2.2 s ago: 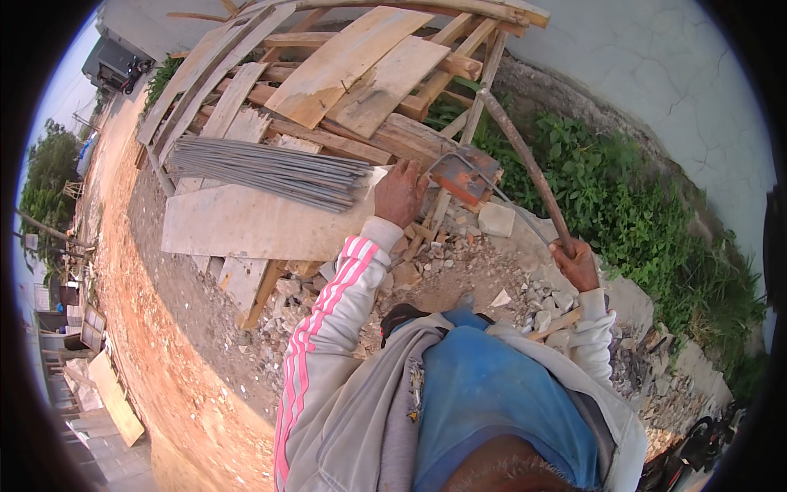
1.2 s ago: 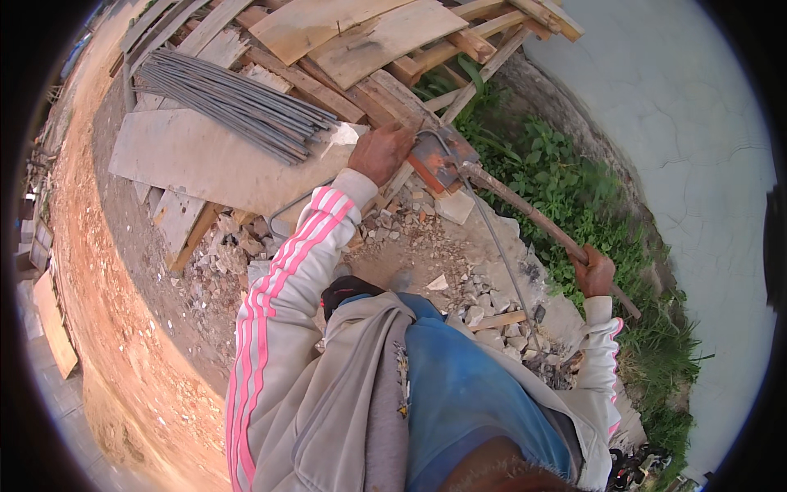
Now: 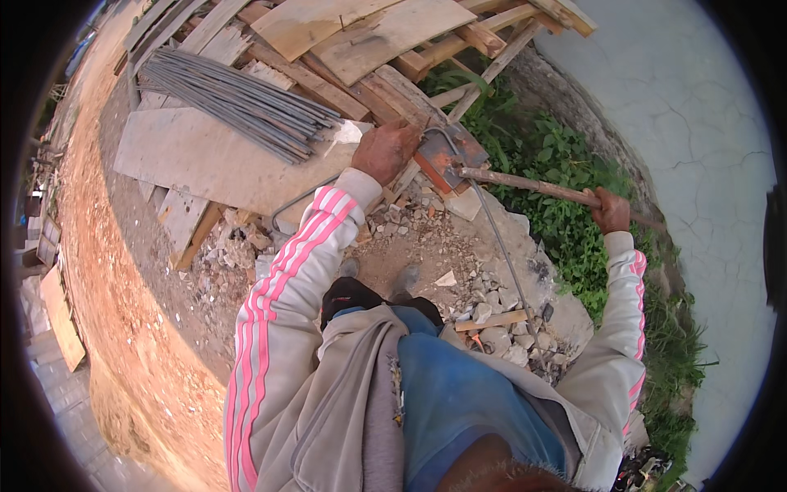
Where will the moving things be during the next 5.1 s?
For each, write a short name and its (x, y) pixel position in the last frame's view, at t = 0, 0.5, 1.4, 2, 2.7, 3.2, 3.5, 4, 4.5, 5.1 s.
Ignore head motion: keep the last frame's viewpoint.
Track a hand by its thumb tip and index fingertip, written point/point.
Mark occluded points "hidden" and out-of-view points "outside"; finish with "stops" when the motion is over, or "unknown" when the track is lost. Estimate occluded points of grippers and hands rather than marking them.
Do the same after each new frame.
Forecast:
long rusty rebar bending wrench: (556, 191) (562, 196) (561, 195) (564, 222) (531, 301) (514, 311) (509, 309) (505, 316) (467, 326) (459, 332)
bent steel rebar rod: (440, 130) (441, 131) (441, 130) (442, 132) (462, 138) (461, 142) (427, 161) (421, 162) (423, 156) (412, 158)
left hand: (417, 142)/(419, 131) (418, 140)/(413, 138) (417, 140)/(416, 131) (418, 135)/(415, 133) (440, 125)/(439, 123) (439, 130)/(434, 122) (441, 226)/(442, 190) (322, 304)/(325, 256) (292, 266)/(302, 247) (285, 257)/(291, 242)
right hand: (587, 193)/(599, 201) (590, 195)/(603, 205) (589, 199)/(601, 206) (608, 258)/(613, 270) (525, 361)/(530, 369) (501, 408)/(510, 413) (497, 404)/(505, 413) (490, 409)/(495, 418) (430, 415)/(433, 428) (413, 420)/(417, 432)

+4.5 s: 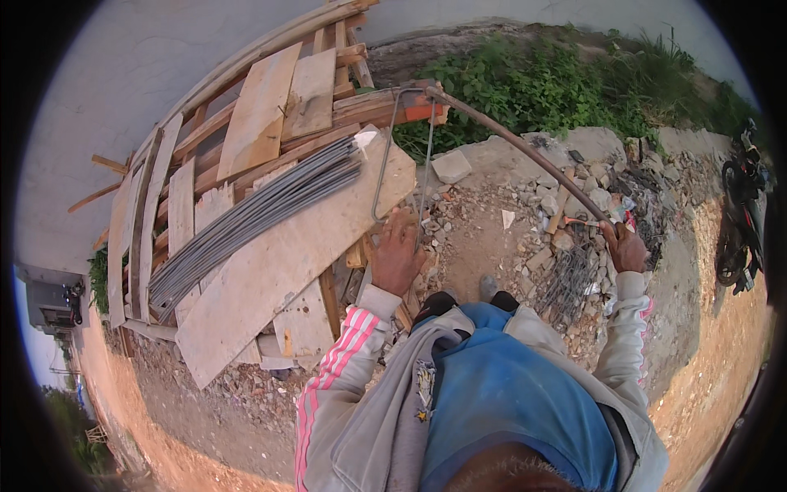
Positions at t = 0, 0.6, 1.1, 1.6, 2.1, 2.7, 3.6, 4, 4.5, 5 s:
long rusty rebar bending wrench: (541, 160) (542, 164) (545, 166) (536, 168) (551, 163) (515, 122) (517, 109) (518, 60) (442, 57) (407, 71)
bent steel rebar rod: (411, 90) (409, 91) (408, 94) (403, 94) (408, 91) (414, 89) (407, 63) (369, 61) (351, 97) (339, 102)
left hand: (422, 252)/(414, 229) (412, 245)/(405, 227) (410, 251)/(404, 225) (403, 253)/(402, 222) (414, 255)/(407, 221) (444, 228)/(448, 212) (475, 203)/(473, 187) (354, 82)/(354, 81) (306, 116)/(300, 119) (338, 126)/(311, 129)
right hand: (604, 224)/(618, 237) (602, 235)/(616, 249) (603, 232)/(617, 247) (594, 242)/(610, 256) (590, 208)/(599, 206) (476, 212)/(474, 206) (497, 191)/(500, 193) (519, 158)/(519, 160) (481, 89)/(489, 92) (452, 94)/(461, 97)

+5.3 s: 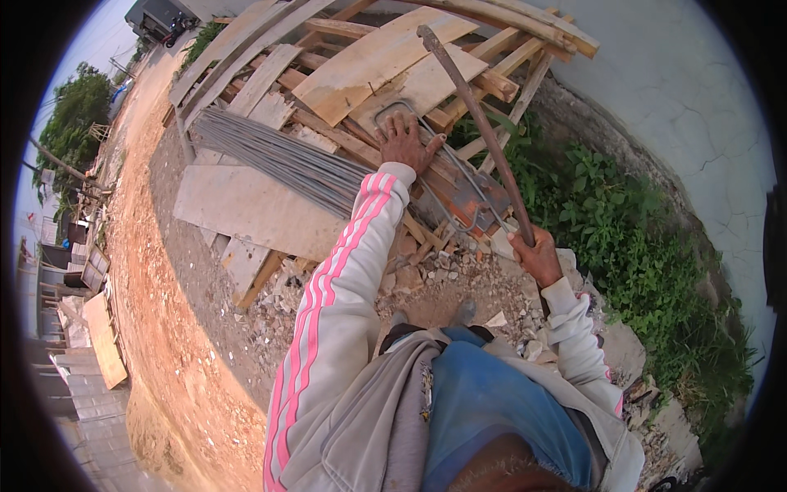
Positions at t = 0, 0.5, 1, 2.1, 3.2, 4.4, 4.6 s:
long rusty rebar bending wrench: (499, 160) (578, 195) (589, 260) (588, 234) (549, 322) (473, 367) (460, 361)
bent steel rebar rod: (430, 135) (446, 150) (457, 161) (453, 158) (445, 148) stops
left hand: (443, 137)/(410, 114) (445, 140)/(410, 110) (445, 140)/(409, 110) (446, 141)/(410, 110) (470, 225)/(467, 212) (465, 236)/(471, 224) (464, 229)/(470, 218)
right hand: (510, 234)/(515, 243) (572, 267)/(580, 271) (626, 286)/(634, 289) (622, 228)/(636, 239) (548, 353)/(558, 370) (462, 376)/(469, 394) (447, 375)/(453, 392)

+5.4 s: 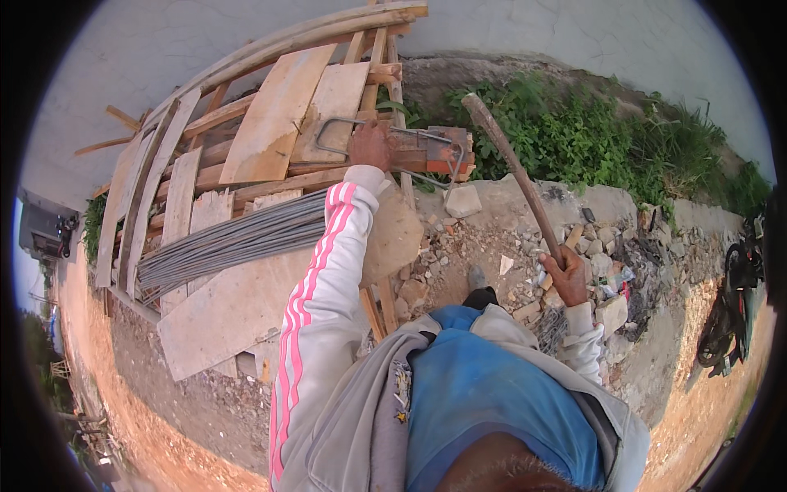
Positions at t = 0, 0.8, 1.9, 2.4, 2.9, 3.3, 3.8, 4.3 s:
long rusty rebar bending wrench: (531, 197) (503, 131) (441, 119) (530, 137) (523, 112) stops
bent steel rebar rod: (393, 130) (401, 154) (432, 204) (440, 203) stops
left hand: (393, 140)/(387, 127) (382, 169)/(377, 160) (410, 158)/(403, 161) (415, 159)/(408, 163) stops
right hand: (540, 253)/(548, 262) (484, 156)/(483, 163) (464, 148)/(467, 149) (554, 141)/(563, 139) (542, 103)/(546, 97) (533, 97)/(538, 92) stops

